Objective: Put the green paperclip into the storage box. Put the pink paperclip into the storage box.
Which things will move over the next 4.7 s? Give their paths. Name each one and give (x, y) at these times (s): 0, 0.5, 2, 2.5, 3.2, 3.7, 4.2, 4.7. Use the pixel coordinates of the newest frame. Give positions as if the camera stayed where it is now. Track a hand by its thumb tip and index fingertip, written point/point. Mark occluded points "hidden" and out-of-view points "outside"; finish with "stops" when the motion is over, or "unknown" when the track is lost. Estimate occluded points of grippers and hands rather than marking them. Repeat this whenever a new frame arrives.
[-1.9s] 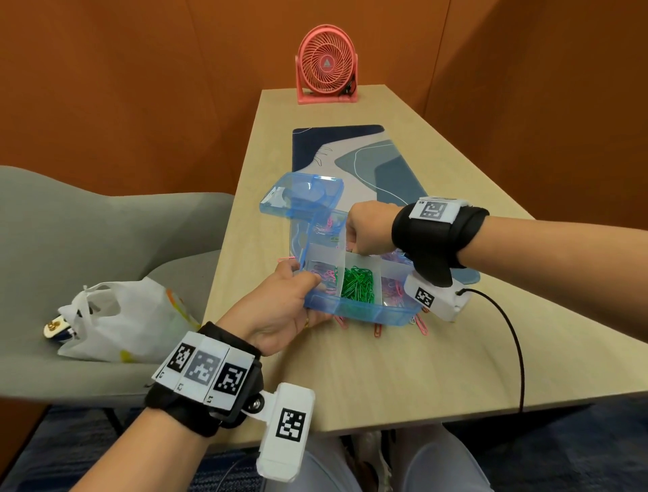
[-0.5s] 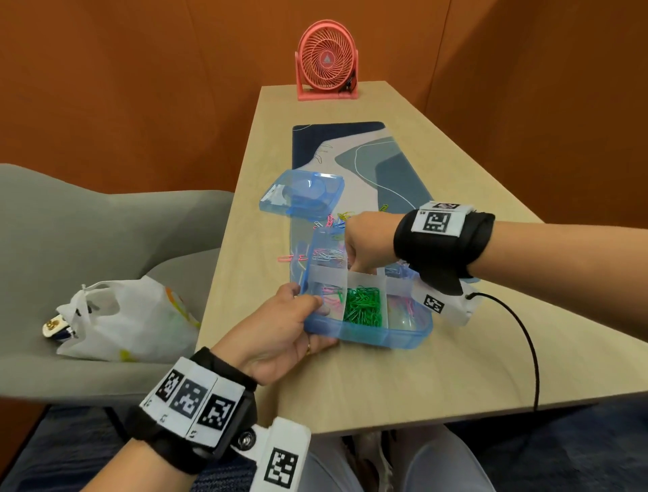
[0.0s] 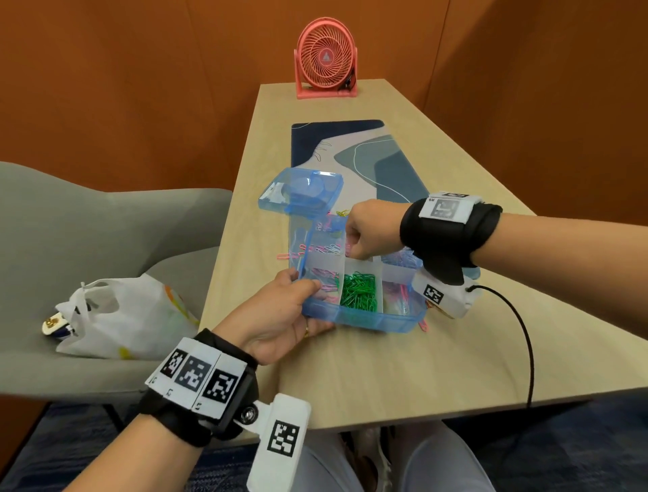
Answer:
blue compartment storage box: (362, 279) (332, 252) (423, 195) (418, 203) (422, 198) stops
bunch of pink paperclips: hidden hidden hidden hidden hidden (313, 286) (295, 279) (305, 286)
left hand: (322, 285)/(325, 273) (295, 253)/(314, 248) (346, 301)/(336, 302) (358, 280)/(352, 283) (324, 260)/(332, 238) (316, 255)/(315, 263) (293, 258)/(307, 253) (300, 263)/(326, 261)
right hand: (354, 250)/(360, 253) (333, 246)/(344, 243) (439, 209)/(443, 210) (427, 219)/(445, 217) (364, 278)/(355, 271) (362, 258)/(361, 260) (352, 292)/(348, 293) (321, 262)/(313, 262)

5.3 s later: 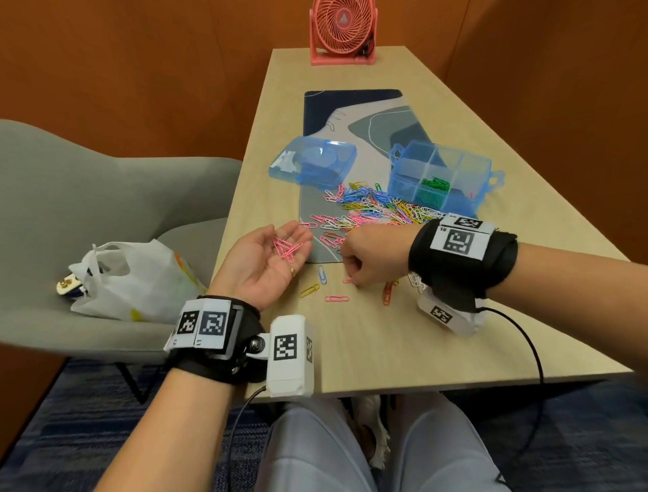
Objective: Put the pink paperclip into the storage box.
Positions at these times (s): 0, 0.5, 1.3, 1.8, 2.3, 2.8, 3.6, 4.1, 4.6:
bunch of pink paperclips: (287, 249) (282, 244) (299, 227) (299, 220) (301, 223) (289, 218) (271, 215) (290, 216) (287, 217)
left hand: (277, 227)/(302, 223) (277, 221)/(299, 221) (298, 205)/(310, 205) (302, 205)/(309, 195) (300, 206)/(314, 200) (283, 200)/(307, 197) (261, 198)/(281, 192) (280, 197)/(301, 191) (279, 202)/(301, 196)
right hand: (349, 273)/(353, 276) (334, 301)/(341, 298) (344, 226)/(342, 229) (339, 239)/(346, 240) (332, 207)/(332, 209) (326, 209)/(323, 210) (305, 224)/(308, 221) (297, 197)/(294, 196) (315, 213)/(324, 206)

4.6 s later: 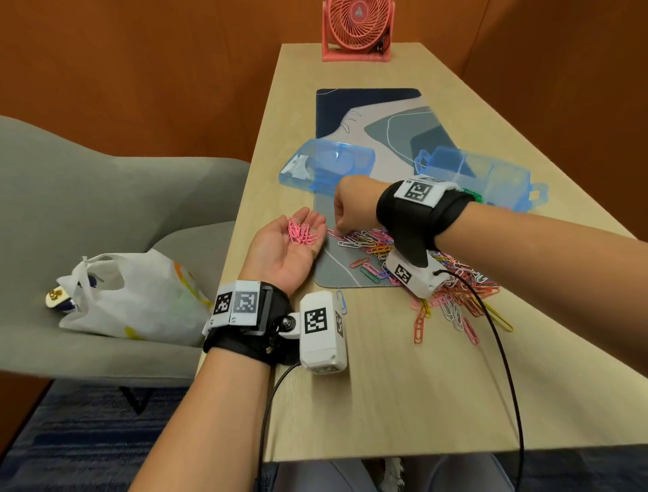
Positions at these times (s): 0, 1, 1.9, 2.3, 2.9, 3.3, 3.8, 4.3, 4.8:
bunch of pink paperclips: (301, 232) (300, 232) (321, 236) (334, 223) (333, 231) stops
left hand: (292, 216)/(317, 209) (293, 214)/(317, 210) (317, 218)/(340, 215) (331, 206)/(353, 201) (330, 212)/(354, 208) (330, 212)/(353, 207) (328, 210)/(352, 208) (327, 209)/(351, 208) (333, 212)/(358, 207)
right hand: (332, 228)/(341, 220) (339, 234)/(342, 231) (396, 224)/(391, 225) (398, 240)/(404, 235) (378, 237)/(384, 235) (393, 232)/(396, 230) (375, 237)/(380, 234) (383, 221)/(388, 225) (356, 206)/(355, 208)

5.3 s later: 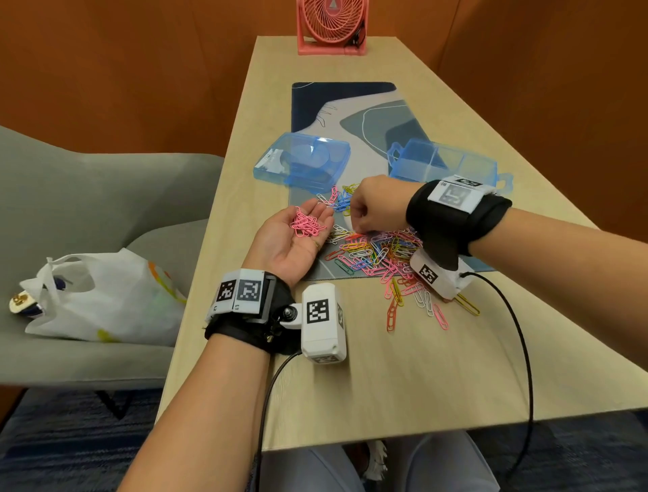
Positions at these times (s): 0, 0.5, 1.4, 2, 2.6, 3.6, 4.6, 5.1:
left hand: (303, 208)/(323, 203) (301, 206)/(321, 201) (306, 206)/(328, 201) (306, 206)/(326, 200) (304, 204)/(325, 199) (307, 205)/(326, 201) (286, 205)/(308, 199) (287, 206)/(308, 200)
right hand: (361, 227)/(360, 229) (356, 237)/(359, 235) (365, 215)/(357, 221) (367, 250)/(364, 243) (352, 241)/(352, 236) (339, 208)/(330, 206) (354, 214)/(354, 222) (352, 240)/(348, 238)

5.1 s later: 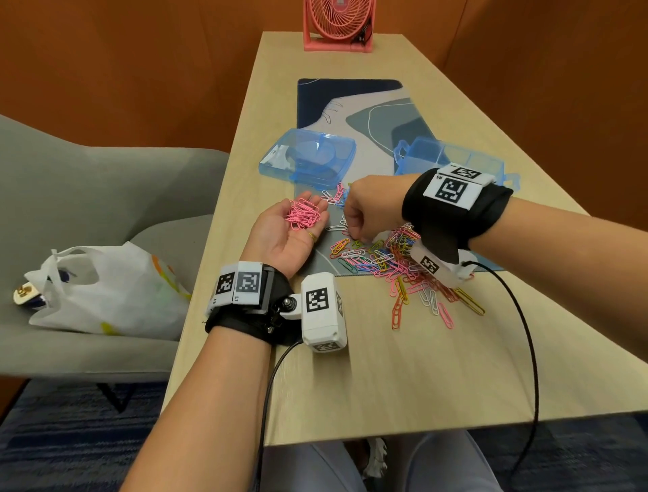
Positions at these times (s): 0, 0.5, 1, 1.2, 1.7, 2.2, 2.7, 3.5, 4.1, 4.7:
bunch of pink paperclips: (303, 213) (304, 213) (304, 213) (304, 213) (305, 213) (305, 212) (307, 213) (306, 214) (333, 223) (331, 223)
left hand: (292, 202)/(315, 196) (293, 200)/(315, 195) (292, 201)/(314, 196) (293, 201)/(314, 196) (293, 201)/(315, 196) (293, 202)/(315, 196) (297, 202)/(318, 197) (294, 202)/(316, 197) (329, 210)/(351, 205) (322, 209)/(347, 204)
right hand: (358, 238)/(354, 235) (349, 241)/(349, 237) (358, 239)/(358, 233) (351, 236)/(352, 236) (352, 239)/(356, 238) (352, 222)/(353, 224) (350, 231)/(354, 229) (344, 236)/(350, 237) (387, 250)/(386, 246) (396, 235)/(393, 238)

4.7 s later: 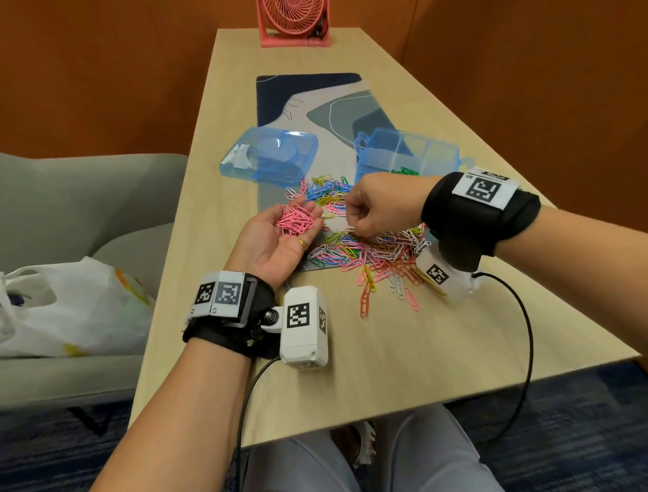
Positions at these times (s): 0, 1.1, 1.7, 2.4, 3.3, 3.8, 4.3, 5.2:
bunch of pink paperclips: (295, 219) (295, 220) (296, 219) (307, 222) (319, 225) (331, 233) (331, 236) (343, 238)
left hand: (285, 206)/(309, 199) (285, 205)/(310, 200) (288, 204)/(312, 199) (303, 206)/(323, 201) (310, 210)/(334, 204) (322, 217)/(346, 213) (324, 218)/(347, 215) (335, 221)/(359, 218)
right hand: (360, 225)/(357, 228) (354, 257)/(357, 257) (340, 237)/(342, 237) (361, 246)/(348, 247) (368, 268)/(368, 273) (399, 274)/(390, 276) (395, 264)/(402, 263) (356, 226)/(341, 227)

